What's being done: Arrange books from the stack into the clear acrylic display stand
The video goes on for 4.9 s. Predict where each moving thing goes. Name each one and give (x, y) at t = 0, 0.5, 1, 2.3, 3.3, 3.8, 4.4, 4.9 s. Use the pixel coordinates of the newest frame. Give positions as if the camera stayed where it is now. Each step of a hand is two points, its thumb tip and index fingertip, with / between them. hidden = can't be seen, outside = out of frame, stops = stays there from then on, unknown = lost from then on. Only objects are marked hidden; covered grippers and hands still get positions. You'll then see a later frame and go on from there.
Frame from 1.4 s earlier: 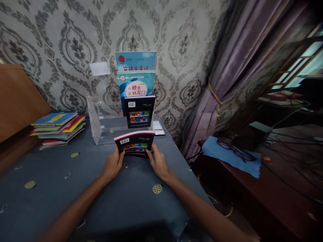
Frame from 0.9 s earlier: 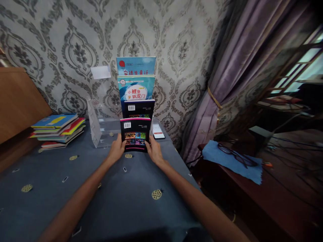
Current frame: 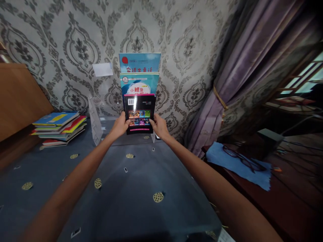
black book with pink edge: (139, 114) (140, 103) (141, 111) (142, 113) (142, 115) stops
left hand: (128, 120)/(129, 115) (128, 111)/(128, 106) (130, 118)/(128, 115) (131, 119)/(127, 120) (131, 121)/(127, 122) (130, 124)/(128, 123) stops

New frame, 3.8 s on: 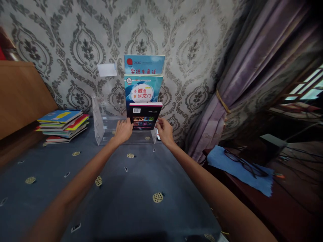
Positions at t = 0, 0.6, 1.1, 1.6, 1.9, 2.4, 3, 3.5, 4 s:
blue book with yellow heart: (60, 117) (60, 117) (60, 117) (60, 117) (60, 115) (62, 115) (61, 125) (65, 134) hidden
left hand: (133, 123)/(130, 123) (133, 126)/(131, 123) (133, 125)/(131, 122) (109, 134)/(113, 129) (65, 125)/(64, 122) (69, 121)/(66, 121) (67, 136)/(67, 128) (64, 148)/(70, 137) unknown
right hand: (157, 124)/(155, 119) (155, 124)/(154, 117) (155, 125)/(154, 117) (144, 147)/(143, 140) (141, 156)/(137, 156) (141, 156)/(136, 157) stops

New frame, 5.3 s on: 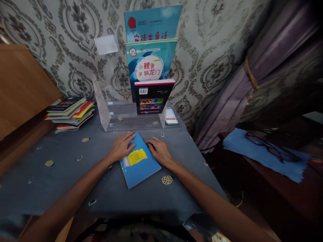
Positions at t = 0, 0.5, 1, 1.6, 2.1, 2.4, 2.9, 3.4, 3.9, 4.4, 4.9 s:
blue book with yellow heart: (138, 160) (146, 156) (146, 156) (146, 156) (132, 155) (133, 153) (133, 153) (133, 152) (134, 153) (135, 156) (140, 150)
left hand: (134, 144)/(135, 135) (137, 134)/(138, 136) (135, 142)/(138, 139) (135, 141)/(138, 138) (153, 146)/(145, 141) (154, 152)/(148, 146) (153, 151)/(148, 147) (153, 148)/(147, 148) (154, 151)/(148, 148) (136, 148)/(135, 143) (134, 146)/(130, 144)
right hand: (150, 144)/(144, 143) (153, 142)/(148, 139) (142, 144)/(137, 138) (151, 141)/(149, 134) (158, 136)/(152, 136) (157, 137)/(152, 139) (158, 135)/(155, 140) (161, 133)/(157, 139) (161, 135)/(155, 137) (155, 141)/(156, 148) (152, 137)/(149, 133)

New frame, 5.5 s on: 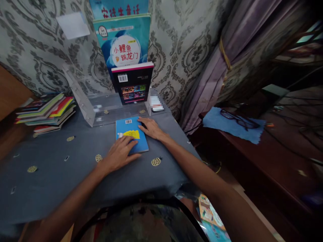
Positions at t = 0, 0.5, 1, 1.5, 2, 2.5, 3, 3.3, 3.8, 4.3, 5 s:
blue book with yellow heart: (131, 136) (131, 135) (131, 135) (131, 135) (131, 135) (131, 135) (131, 135) (131, 135) (131, 144) (135, 174) (128, 130)
left hand: (138, 151)/(137, 141) (140, 150)/(139, 143) (139, 148)/(138, 143) (139, 150)/(139, 143) (140, 151)/(140, 143) (141, 126)/(141, 120) (141, 140)/(141, 129) (136, 156)/(135, 138) (133, 175)/(129, 150) (117, 195)/(132, 183) (120, 131)/(122, 128)
right hand: (138, 126)/(136, 120) (140, 128)/(137, 122) (142, 135)/(138, 133) (144, 143)/(141, 137) (143, 149)/(139, 137) (143, 149)/(140, 135) (143, 149)/(140, 133) (143, 149)/(140, 136) (147, 160)/(140, 148) (159, 191)/(147, 181) (141, 135)/(141, 135)

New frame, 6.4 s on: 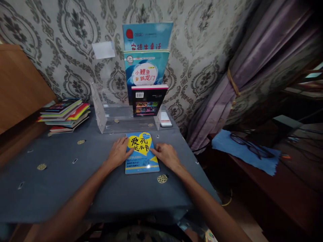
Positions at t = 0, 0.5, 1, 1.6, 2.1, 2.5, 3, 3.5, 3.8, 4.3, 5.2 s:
left hand: (133, 148)/(130, 140) (131, 147)/(131, 137) (133, 146)/(131, 139) (143, 140)/(145, 134) (148, 149)/(153, 144) (153, 173)/(158, 164) (154, 171)/(155, 163) (153, 172)/(155, 164) (143, 177)/(155, 170) (127, 185)/(139, 173) (131, 155)/(130, 145)
right hand: (150, 149)/(156, 154) (125, 146)/(126, 136) (147, 139)/(143, 133) (152, 130)/(147, 128) (151, 130)/(146, 129) (151, 131)/(146, 130) (150, 132)/(146, 130) (150, 132)/(145, 130) (149, 134)/(145, 131) (142, 143)/(138, 138) (146, 148)/(145, 140)

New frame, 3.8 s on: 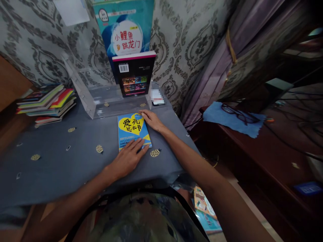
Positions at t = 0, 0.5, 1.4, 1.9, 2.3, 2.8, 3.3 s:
blue book with yellow heart: (134, 132) (134, 132) (133, 132) (134, 132) (133, 128) (130, 117) (129, 117)
left hand: (137, 154)/(149, 147) (123, 162)/(133, 151) (125, 136)/(123, 127) (122, 126)/(121, 123) (123, 124)/(123, 122) (116, 116)/(117, 109) (123, 124)/(118, 116)
right hand: (140, 113)/(137, 112) (134, 123)/(131, 119) (139, 128)/(137, 121) (139, 127)/(138, 120) (139, 123)/(142, 114) (142, 118)/(142, 113) (143, 121)/(141, 114)

